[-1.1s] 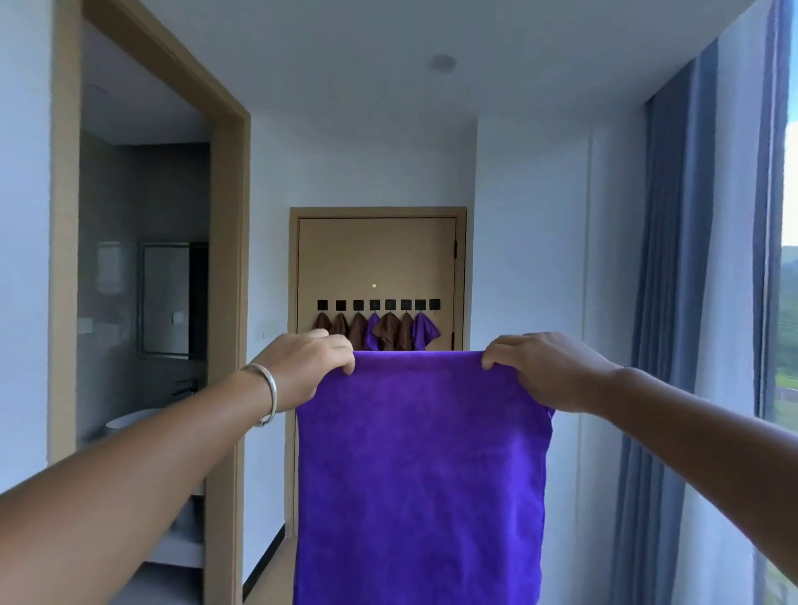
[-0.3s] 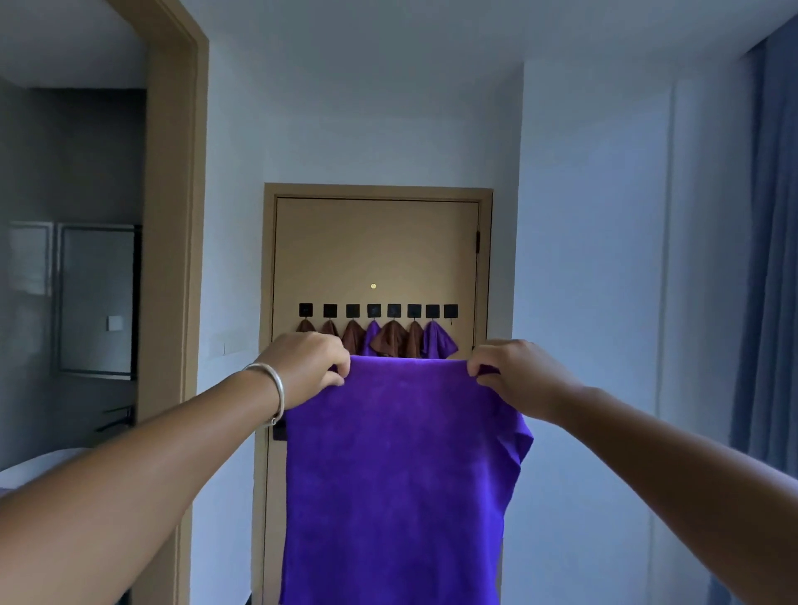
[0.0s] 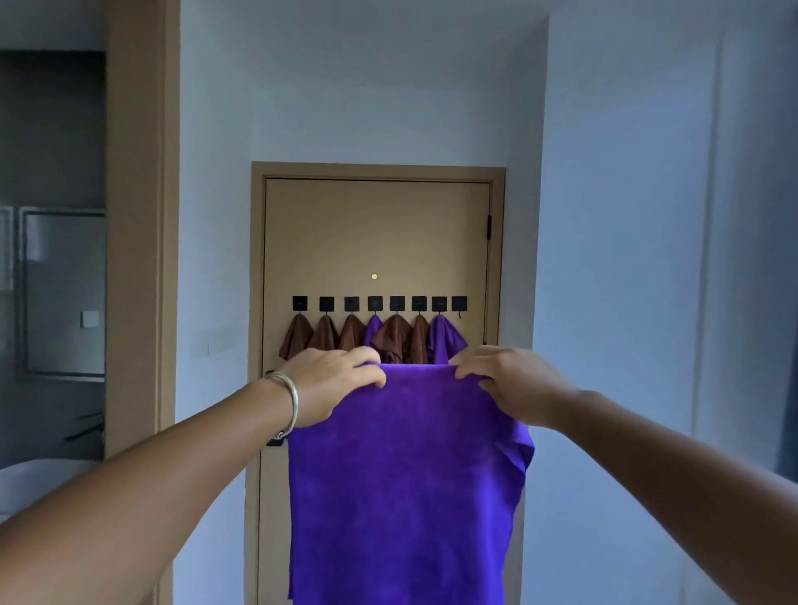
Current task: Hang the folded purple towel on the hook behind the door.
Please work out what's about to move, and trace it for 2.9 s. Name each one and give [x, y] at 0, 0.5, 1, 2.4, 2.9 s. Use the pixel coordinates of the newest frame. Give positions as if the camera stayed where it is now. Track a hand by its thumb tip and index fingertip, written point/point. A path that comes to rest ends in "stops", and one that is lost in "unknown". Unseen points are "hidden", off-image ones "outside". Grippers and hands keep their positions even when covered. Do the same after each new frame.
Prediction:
folded purple towel: [401, 484] [419, 400] [440, 375] [458, 348] [451, 357]
left hand: [322, 387]/[379, 382] [378, 350]/[414, 339] [407, 337]/[434, 326] [443, 323]/[449, 321] [454, 329]/[455, 327]
right hand: [484, 374]/[453, 371] [468, 339]/[449, 337] [478, 328]/[459, 327] [471, 315]/[469, 313] [468, 330]/[467, 325]

